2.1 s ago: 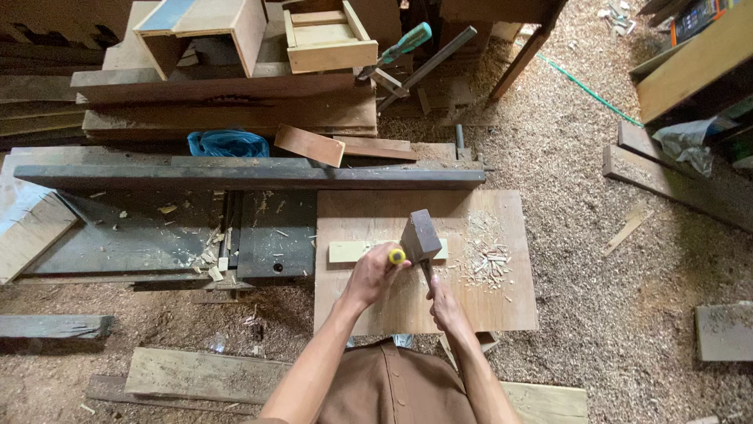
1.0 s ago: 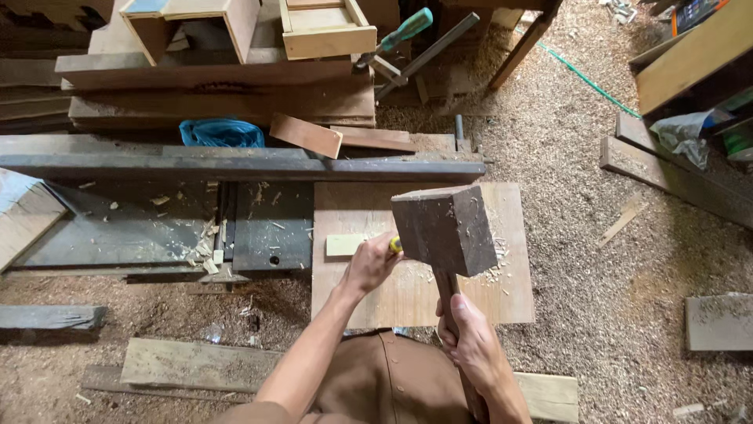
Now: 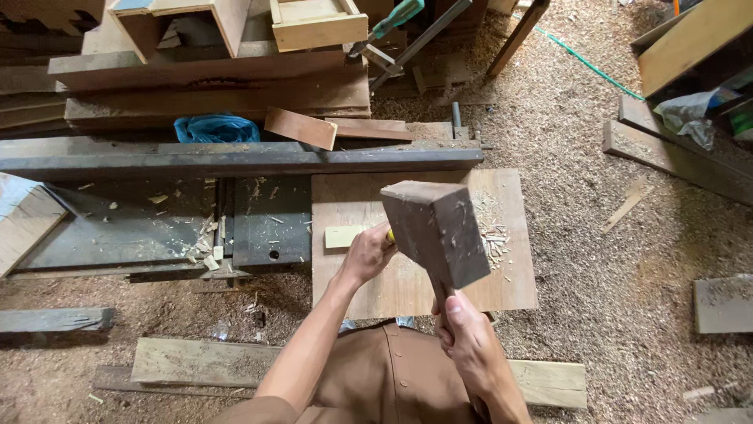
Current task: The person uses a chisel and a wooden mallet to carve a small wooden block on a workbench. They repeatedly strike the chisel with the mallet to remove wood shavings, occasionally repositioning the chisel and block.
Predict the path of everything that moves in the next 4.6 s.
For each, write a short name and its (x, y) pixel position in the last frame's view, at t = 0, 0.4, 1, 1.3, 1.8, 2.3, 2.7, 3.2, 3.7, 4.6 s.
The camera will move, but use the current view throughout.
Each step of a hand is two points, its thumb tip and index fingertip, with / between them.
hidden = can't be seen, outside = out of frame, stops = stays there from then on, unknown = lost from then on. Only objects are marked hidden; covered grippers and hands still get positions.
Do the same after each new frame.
dark wooden mallet: (437, 241) (426, 249) (427, 241) (424, 236) (418, 227) (438, 257) (419, 255) (413, 253) (422, 250) (417, 270)
yellow-handled chisel: (389, 237) hidden hidden hidden hidden (396, 262) (387, 247) hidden hidden hidden
left hand: (401, 244)/(399, 236) (399, 247)/(398, 237) (399, 245)/(397, 232) (400, 243)/(395, 239) (395, 236)/(396, 229) (399, 258)/(403, 254) (397, 248)/(398, 238) (392, 244)/(391, 242) (394, 247)/(395, 240) (384, 251)/(385, 244)
right hand: (454, 298)/(434, 318) (443, 302)/(425, 310) (442, 294)/(432, 316) (440, 288)/(431, 311) (435, 280)/(431, 308) (453, 306)/(438, 330) (435, 307)/(429, 323) (431, 306)/(426, 325) (439, 307)/(435, 329) (437, 319)/(434, 337)

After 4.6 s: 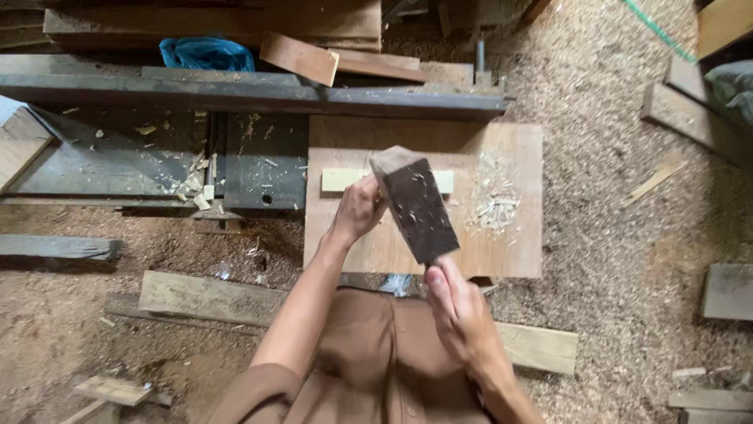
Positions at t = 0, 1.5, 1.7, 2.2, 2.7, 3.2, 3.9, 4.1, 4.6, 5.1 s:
dark wooden mallet: (416, 211) (411, 196) (416, 198) (396, 219) (393, 205) (408, 195) (425, 181) (434, 177) (432, 178) (410, 184)
yellow-handled chisel: hidden hidden hidden hidden hidden hidden (378, 165) (363, 153) (382, 159) hidden
left hand: (386, 194)/(386, 187) (400, 190)/(400, 184) (396, 193)/(400, 185) (392, 208)/(402, 205) (391, 201)/(395, 197) (390, 184)/(395, 179) (390, 179)/(392, 179) (379, 163)/(377, 155) (393, 170)/(388, 161) (386, 172)/(396, 163)
right hand: (433, 262)/(428, 281) (423, 252)/(419, 275) (424, 253)/(417, 273) (415, 271)/(413, 279) (411, 263)/(408, 282) (417, 248)/(413, 270) (432, 242)/(417, 264) (440, 240)/(424, 261) (438, 242)/(425, 267) (419, 237)/(409, 255)

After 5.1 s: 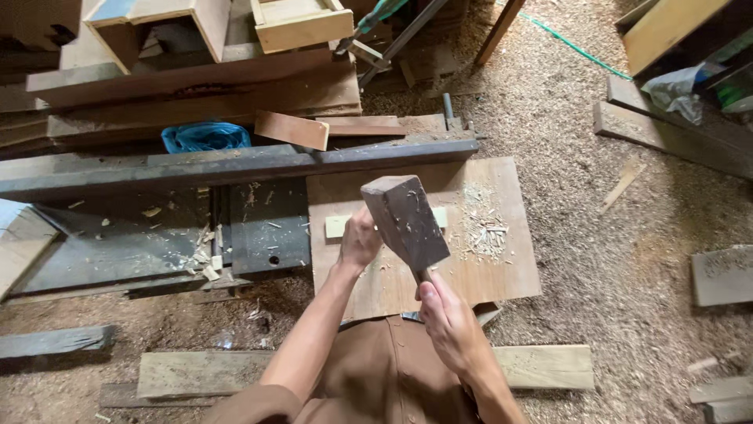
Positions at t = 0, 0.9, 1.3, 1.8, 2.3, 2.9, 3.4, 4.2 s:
dark wooden mallet: (407, 228) (411, 229) (409, 225) (422, 225) (421, 223) (402, 215) (438, 216) (409, 221)
yellow-handled chisel: hidden hidden hidden (369, 200) hidden hidden (387, 199) hidden
left hand: (381, 218)/(389, 208) (387, 216)/(391, 216) (390, 219)/(389, 213) (380, 211)/(380, 200) (381, 219)/(400, 203) (393, 224)/(402, 215) (395, 210)/(392, 200) (395, 215)/(396, 223)
right hand: (422, 277)/(415, 295) (427, 282)/(420, 297) (428, 281)/(422, 296) (439, 286)/(433, 314) (439, 282)/(434, 310) (420, 270)/(420, 289) (448, 275)/(438, 298) (430, 280)/(429, 302)

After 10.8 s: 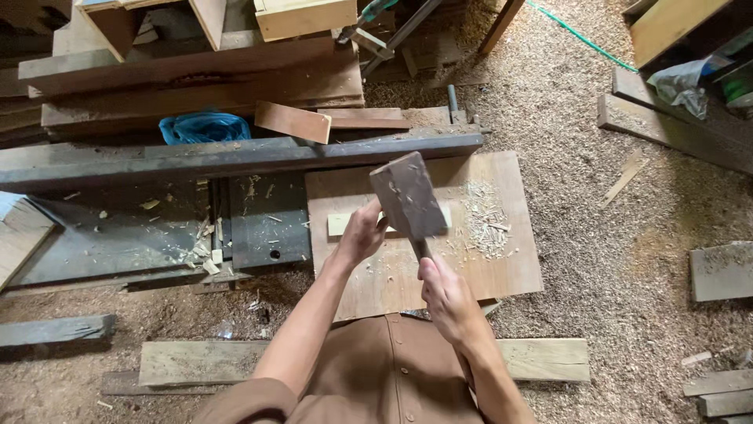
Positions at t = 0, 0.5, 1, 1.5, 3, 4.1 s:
dark wooden mallet: (409, 201) (421, 210) (412, 208) (415, 198) (412, 198) (426, 199)
right hand: (428, 262)/(424, 286) (437, 271)/(432, 293) (435, 265)/(427, 286) (440, 265)/(429, 286) (431, 251)/(429, 280) (441, 250)/(427, 267)

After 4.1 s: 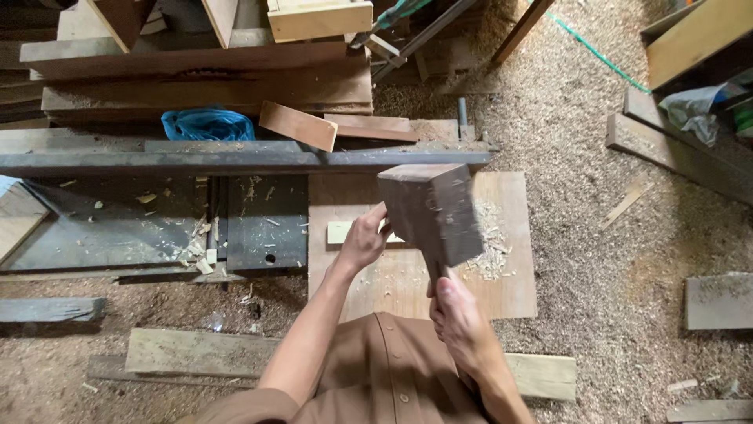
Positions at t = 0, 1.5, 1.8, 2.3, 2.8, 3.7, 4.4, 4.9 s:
dark wooden mallet: (432, 221) (417, 210) (418, 211) (439, 216) (446, 216) (419, 215) (434, 214) (442, 221)
yellow-handled chisel: (384, 223) (382, 222) (384, 221) (388, 220) (392, 218) (380, 223) (369, 213) (387, 217)
left hand: (388, 225)/(397, 206) (391, 224)/(400, 206) (383, 230)/(403, 212) (387, 228)/(408, 208) (397, 224)/(400, 211) (392, 224)/(397, 205) (387, 220)/(381, 212) (393, 226)/(393, 213)
right hand: (443, 277)/(427, 291) (435, 276)/(427, 301) (438, 280)/(425, 296) (447, 279)/(432, 300) (450, 282)/(443, 302) (437, 278)/(430, 298) (448, 277)/(437, 299) (454, 281)/(438, 303)

